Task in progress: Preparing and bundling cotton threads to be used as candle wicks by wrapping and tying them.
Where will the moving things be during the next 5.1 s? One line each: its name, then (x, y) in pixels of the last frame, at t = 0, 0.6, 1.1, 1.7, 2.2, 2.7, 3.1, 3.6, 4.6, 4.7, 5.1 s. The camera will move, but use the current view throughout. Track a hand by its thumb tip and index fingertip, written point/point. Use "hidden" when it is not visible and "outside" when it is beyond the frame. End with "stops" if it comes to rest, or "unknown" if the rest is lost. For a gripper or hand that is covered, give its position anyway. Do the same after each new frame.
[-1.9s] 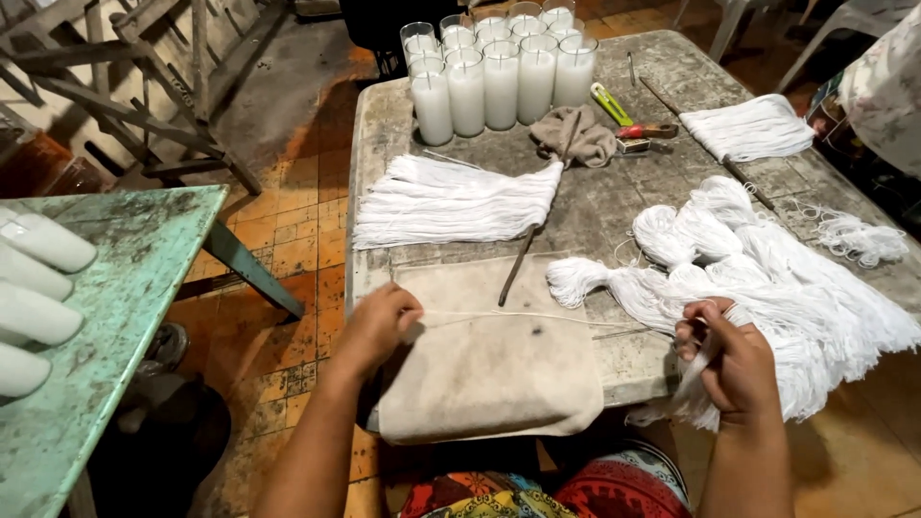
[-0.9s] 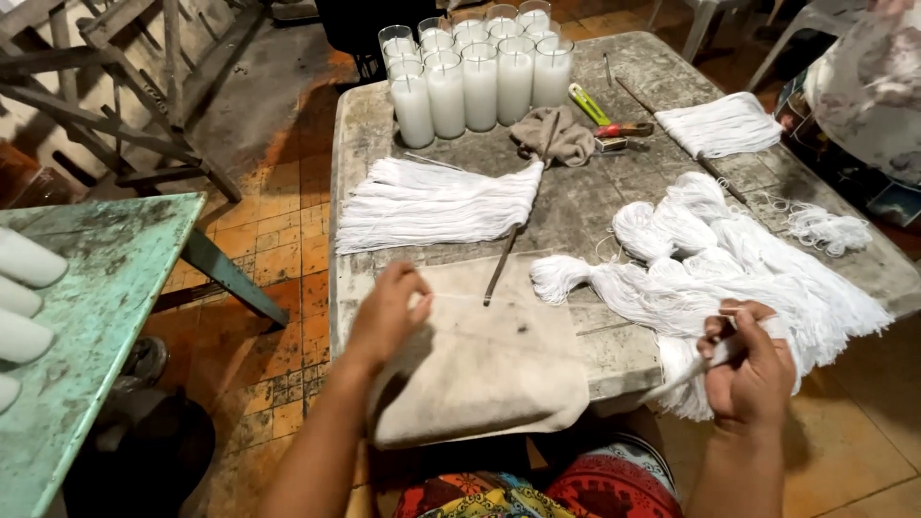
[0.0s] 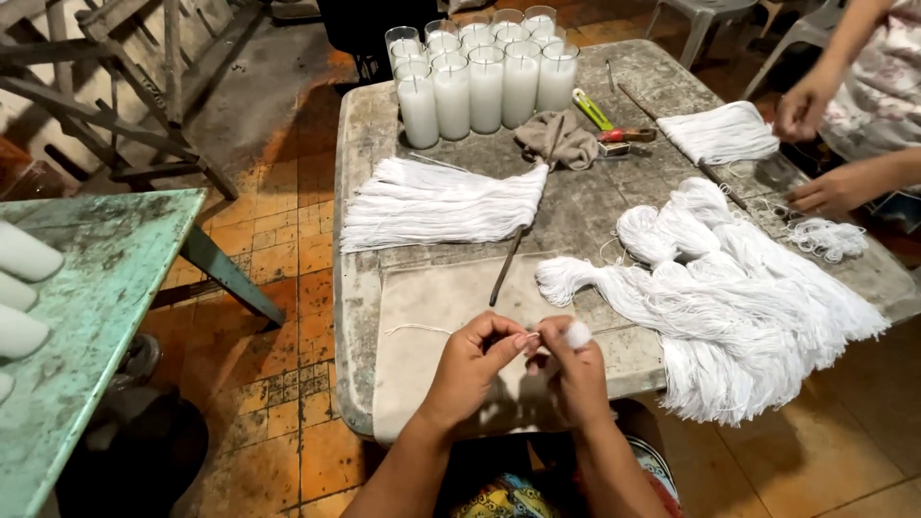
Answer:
bundle of looped white wicks: (577, 337) (572, 342) (580, 345) (558, 359) (646, 374) (686, 273) (602, 285) (599, 280) (555, 315) (556, 316) (649, 328)
white cotton thread: (439, 331) (431, 334) (430, 355) (434, 358) hidden hidden hidden hidden hidden hidden hidden
white cotton thread: hidden hidden hidden hidden hidden hidden hidden hidden (407, 363) (406, 362) (490, 329)
left hand: (527, 341)/(527, 340) (517, 330)/(518, 323) (522, 335)/(522, 340) (528, 335)/(531, 335) (567, 390)/(564, 393) (557, 304)/(558, 302) (561, 300)/(554, 301) (509, 277)/(513, 274) (506, 304)/(510, 308) (505, 305)/(509, 308) (351, 278)/(365, 274)
right hand: (538, 333)/(535, 339) (533, 338)/(531, 338) (533, 338)/(537, 334) (526, 381)/(520, 330) (843, 303)/(779, 268) (660, 274)/(653, 253) (583, 285)/(573, 260) (582, 285)/(574, 250) (513, 319)/(512, 317) (515, 318)/(513, 318) (675, 289)/(666, 282)

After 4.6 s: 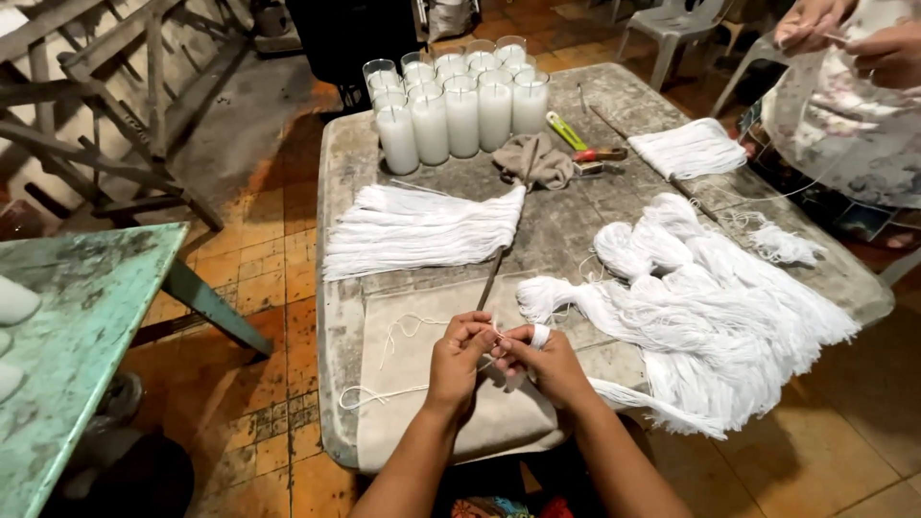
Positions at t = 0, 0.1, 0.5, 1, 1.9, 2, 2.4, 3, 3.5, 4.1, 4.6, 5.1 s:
bundle of looped white wicks: (541, 337) (541, 338) (634, 346) (730, 343) (589, 420) (614, 412) (645, 388) (639, 386) (634, 387) (678, 392) (539, 408) (514, 400)
white cotton thread: (396, 393) (394, 392) (477, 355) (491, 361) (517, 371) (518, 364) (528, 387) (528, 385) (520, 385) (524, 376) (412, 398) (412, 397)
white cotton thread: (410, 322) (409, 322) hidden hidden (444, 340) stops
left hand: (492, 329)/(496, 332) (491, 330)/(496, 332) (336, 310)/(350, 305) (375, 291)/(381, 266) (439, 395)/(437, 416) (434, 396)/(433, 407) (393, 394)/(398, 392) (442, 422)/(430, 416) (422, 404)/(418, 406) (387, 402)/(381, 398) (496, 403)/(502, 384) (511, 425)/(517, 418)
right hand: (500, 343)/(499, 340) (502, 342)/(500, 342) (656, 306)/(647, 300) (706, 321)/(671, 335) (629, 335)/(623, 336) (640, 335)/(632, 334) (669, 342)/(661, 340) (668, 339)/(663, 341) (661, 341)/(655, 342) (687, 351)/(693, 351) (498, 401)/(495, 399) (498, 394)/(480, 416)

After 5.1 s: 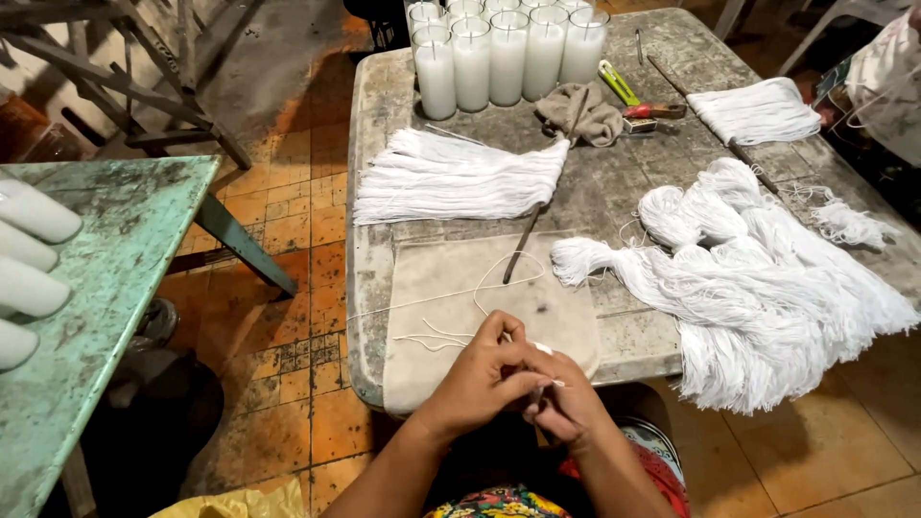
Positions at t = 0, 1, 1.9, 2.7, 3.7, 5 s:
bundle of looped white wicks: (544, 353) (590, 357) (681, 381) (612, 325) (647, 350) (593, 350)
white cotton thread: (443, 340) (442, 340) (568, 333) hidden hidden hidden
white cotton thread: (476, 289) (476, 289) (474, 293) (470, 302) (548, 336) (434, 320)
left hand: (543, 374)/(550, 369) (530, 344)/(527, 348) (422, 315)/(423, 313) (405, 306)/(407, 311) (491, 313)/(488, 310) (538, 343)/(545, 331)
right hand: (528, 345)/(508, 365) (539, 346)/(542, 343) (841, 339)/(862, 318) (575, 323)/(579, 330) (710, 318)/(703, 320) (543, 340)/(544, 336)

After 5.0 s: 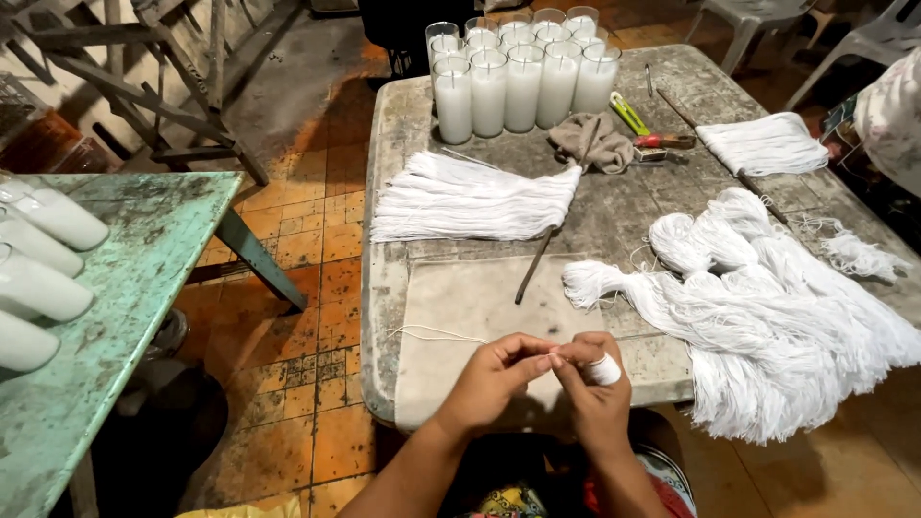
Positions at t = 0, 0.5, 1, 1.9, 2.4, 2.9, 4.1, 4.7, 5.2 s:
bundle of looped white wicks: (604, 371) (553, 367) (597, 372) (584, 383) (656, 361) (824, 390) (575, 329) (680, 315) (679, 315)
white cotton thread: hidden hidden hidden hidden hidden hidden (453, 330) (530, 335) (530, 334)
left hand: (550, 362)/(556, 351) (558, 382)/(561, 374) (547, 356)/(545, 350) (551, 351)/(554, 346) (598, 387)/(592, 386) (610, 310)/(604, 300) (535, 292)/(530, 292) (403, 295)/(409, 286) (432, 312)/(428, 311)
right hand: (554, 359)/(555, 356) (536, 365)/(528, 368) (562, 354)/(558, 357) (573, 379)/(544, 337) (725, 306)/(711, 263) (807, 337)/(809, 284) (531, 332)/(532, 311) (653, 295)/(652, 297) (650, 296)/(649, 300)

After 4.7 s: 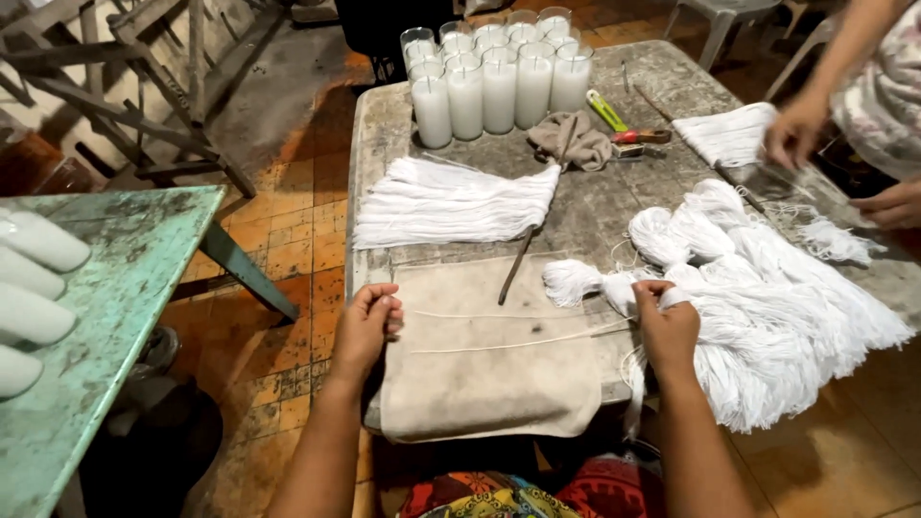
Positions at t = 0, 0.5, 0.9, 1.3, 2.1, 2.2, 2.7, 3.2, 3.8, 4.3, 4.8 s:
bundle of looped white wicks: (665, 305) (663, 306) (655, 308) (645, 338) (557, 304) (564, 305) (567, 306) (555, 311) (568, 317) (573, 319) (554, 332)
white cotton thread: (518, 332) (518, 331) (516, 333) (509, 328) (427, 345) (424, 342) (424, 340) (424, 341) (419, 342) (420, 351) (425, 354)
left hand: (390, 300)/(396, 290) (420, 315)/(416, 314) (410, 350)/(409, 347) (412, 348)/(404, 348) (521, 294)/(528, 284) (522, 302)/(524, 292) (516, 296)/(524, 295) (542, 314)/(538, 306) (518, 306)/(517, 300) (523, 302)/(522, 298) (532, 306)/(531, 301)
right hand: (637, 287)/(637, 289) (634, 288)/(634, 292) (632, 291)/(631, 292) (645, 291)/(644, 294) (518, 301)/(523, 298) (520, 298)/(523, 294) (519, 305)/(521, 300) (527, 308)/(519, 311) (534, 302)/(533, 305) (526, 307)/(532, 303) (571, 292)/(560, 307)

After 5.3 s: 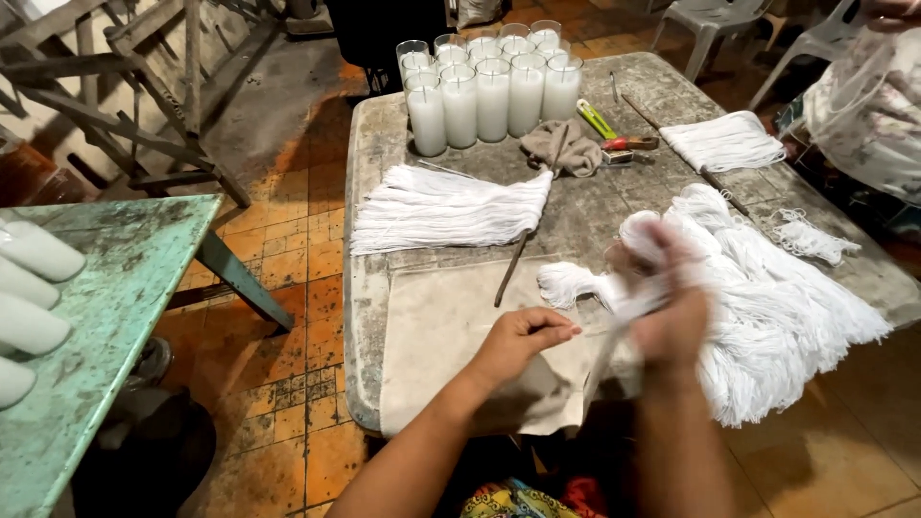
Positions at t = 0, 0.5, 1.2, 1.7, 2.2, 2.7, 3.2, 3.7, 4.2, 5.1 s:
bundle of looped white wicks: (640, 299) (684, 255) (615, 285) (617, 284) (619, 285) (608, 343) (607, 357) (606, 357) (607, 358) (539, 303)
white cotton thread: hidden hidden hidden (517, 253) (514, 295) (511, 334) (504, 315) (509, 317) (513, 317) (424, 325)
left hand: (571, 329)/(574, 324) (557, 302)/(558, 299) (565, 298)/(557, 297) (462, 245)/(463, 242) (401, 252)/(409, 249) (424, 294)/(420, 284) (390, 301)/(391, 296) (405, 313)/(404, 307) (413, 335)/(410, 334) (506, 286)/(528, 280)
right hand: (704, 265)/(693, 248) (641, 254)/(636, 253) (586, 288)/(581, 283) (591, 286)/(587, 265) (573, 285)/(579, 273) (594, 296)/(595, 301) (619, 287)/(618, 291) (632, 286)/(628, 289) (629, 288)/(623, 290) (505, 309)/(511, 304)

